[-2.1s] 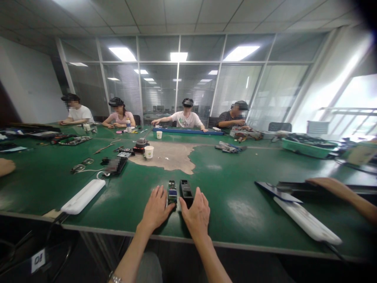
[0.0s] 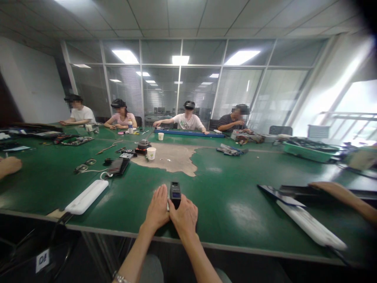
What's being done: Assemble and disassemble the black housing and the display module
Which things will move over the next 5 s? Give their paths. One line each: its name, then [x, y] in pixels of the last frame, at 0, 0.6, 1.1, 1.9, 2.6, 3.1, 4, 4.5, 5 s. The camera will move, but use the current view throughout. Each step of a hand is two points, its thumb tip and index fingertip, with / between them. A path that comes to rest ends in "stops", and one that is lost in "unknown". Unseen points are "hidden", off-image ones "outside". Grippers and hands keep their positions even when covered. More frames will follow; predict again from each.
black plastic housing: [176, 194] [183, 184] [191, 192] [191, 197] [190, 195] [190, 195] [190, 195] [189, 187] [179, 187]
left hand: [168, 204]/[167, 187] [177, 207]/[171, 190] [177, 207]/[171, 192] [177, 205]/[172, 194] [178, 208]/[171, 193] [178, 209]/[172, 194] [176, 206]/[176, 194] [175, 206]/[174, 196] [173, 206]/[174, 193]
right hand: [173, 200]/[178, 198] [180, 191]/[187, 186] [189, 198]/[195, 192] [187, 202]/[198, 195] [188, 203]/[198, 195] [188, 204]/[198, 197] [188, 201]/[196, 198] [188, 192]/[193, 190] [176, 190]/[181, 191]

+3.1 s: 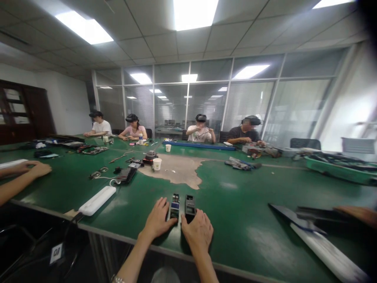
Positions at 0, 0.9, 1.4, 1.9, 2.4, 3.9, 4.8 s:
black plastic housing: [190, 208] [190, 208] [188, 199] [179, 197] [175, 198] [179, 194] [188, 207]
left hand: [177, 220]/[172, 204] [174, 216]/[176, 205] [174, 217]/[174, 207] [172, 216]/[174, 203] [169, 216]/[169, 200] [173, 218]/[169, 201] [176, 217]/[173, 205]
right hand: [187, 216]/[198, 210] [187, 213]/[196, 211] [185, 203]/[192, 201] [175, 200]/[181, 202] [170, 201]/[177, 202] [176, 202]/[182, 197] [186, 212]/[191, 208]

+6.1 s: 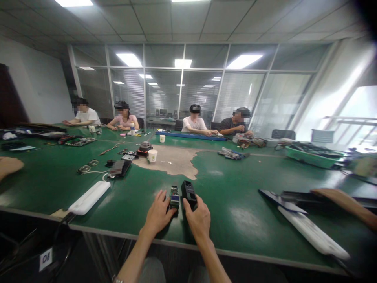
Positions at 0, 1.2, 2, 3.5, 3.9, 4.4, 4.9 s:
black plastic housing: [189, 194] [175, 193] [176, 196] [190, 196] stops
left hand: [175, 209]/[174, 199] [169, 205]/[167, 191] [169, 208]/[169, 192] stops
right hand: [187, 199]/[194, 194] [173, 198]/[179, 194] [173, 204]/[185, 194] [189, 201]/[194, 196] [186, 203]/[199, 195] stops

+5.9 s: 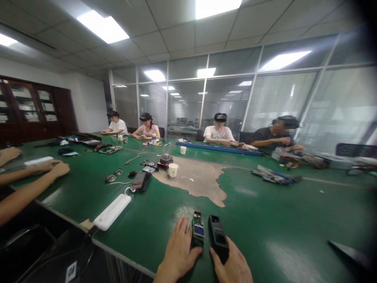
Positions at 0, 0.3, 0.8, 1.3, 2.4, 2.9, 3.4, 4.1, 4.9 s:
black plastic housing: [219, 236] [218, 235] [207, 223] [199, 226] [215, 228] [214, 232] [216, 234] [205, 223] [197, 227]
left hand: [201, 251]/[195, 225] [200, 249]/[195, 225] [197, 248]/[196, 227] [191, 242]/[189, 220] [200, 246]/[193, 223] [200, 245]/[195, 224] [199, 245]/[195, 226] [194, 246]/[196, 228] [188, 237]/[186, 216]
right hand: [215, 247]/[224, 237] [215, 245]/[224, 237] [207, 231]/[213, 226] [197, 233]/[206, 225] [214, 233]/[220, 224] [211, 242]/[221, 233] [214, 243]/[224, 233] [202, 230]/[211, 222] [193, 234]/[203, 226]

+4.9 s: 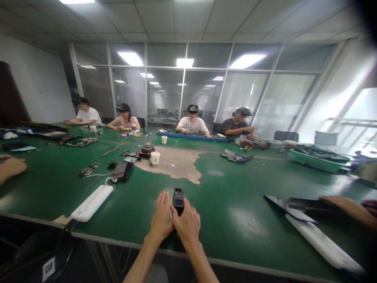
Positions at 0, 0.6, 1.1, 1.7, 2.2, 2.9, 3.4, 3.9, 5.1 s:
black plastic housing: [178, 200] [178, 201] [185, 189] [194, 202] [193, 203] [187, 197] [182, 196] [178, 196] [179, 201]
left hand: [171, 210]/[169, 194] [171, 213]/[169, 193] [179, 217]/[172, 198] [180, 215]/[176, 203] [180, 213]/[176, 202] [178, 216]/[175, 201] [178, 214]/[176, 203] [174, 216]/[175, 199] [174, 215]/[172, 202]
right hand: [176, 206]/[184, 199] [175, 208]/[182, 201] [184, 196]/[189, 190] [192, 208]/[197, 201] [190, 209]/[201, 202] [186, 203]/[191, 197] [181, 200]/[185, 194] [176, 198]/[181, 196] [176, 210]/[182, 199]

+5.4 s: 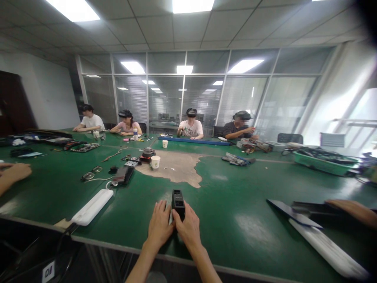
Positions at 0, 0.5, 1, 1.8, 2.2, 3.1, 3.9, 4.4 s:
black plastic housing: [178, 204] [193, 203] [193, 208] [188, 201] [185, 198] [178, 202] [177, 205] hidden
left hand: [174, 218]/[172, 205] [177, 218]/[173, 206] [178, 217]/[174, 206] [176, 216]/[174, 206] [175, 216]/[173, 206] [170, 217]/[170, 203] [172, 222]/[168, 202] [168, 215]/[163, 198]
right hand: [176, 210]/[181, 201] [191, 209]/[196, 201] [191, 215]/[197, 206] unknown

